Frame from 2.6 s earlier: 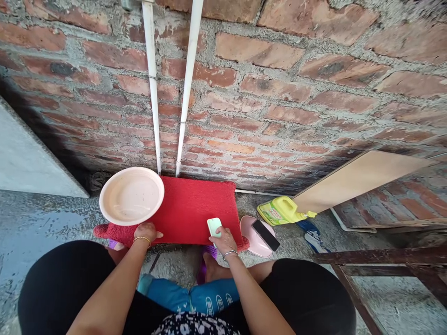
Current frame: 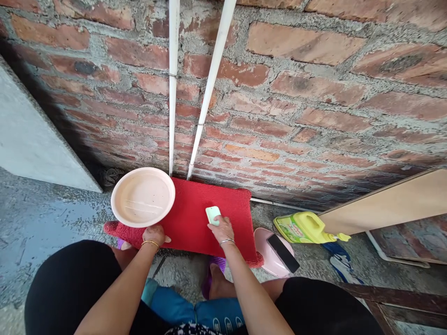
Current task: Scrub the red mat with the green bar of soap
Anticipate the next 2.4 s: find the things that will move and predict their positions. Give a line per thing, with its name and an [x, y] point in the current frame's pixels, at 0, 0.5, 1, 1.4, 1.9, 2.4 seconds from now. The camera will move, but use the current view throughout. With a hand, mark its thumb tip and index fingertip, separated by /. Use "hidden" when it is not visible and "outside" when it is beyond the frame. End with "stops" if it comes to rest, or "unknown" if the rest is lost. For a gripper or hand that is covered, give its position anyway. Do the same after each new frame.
pale green bar of soap: [213, 216] [221, 216] [207, 207] [198, 203] [187, 199] [243, 209]
right hand: [210, 225]/[212, 220] [214, 222]/[219, 219] [204, 216]/[207, 212] unknown

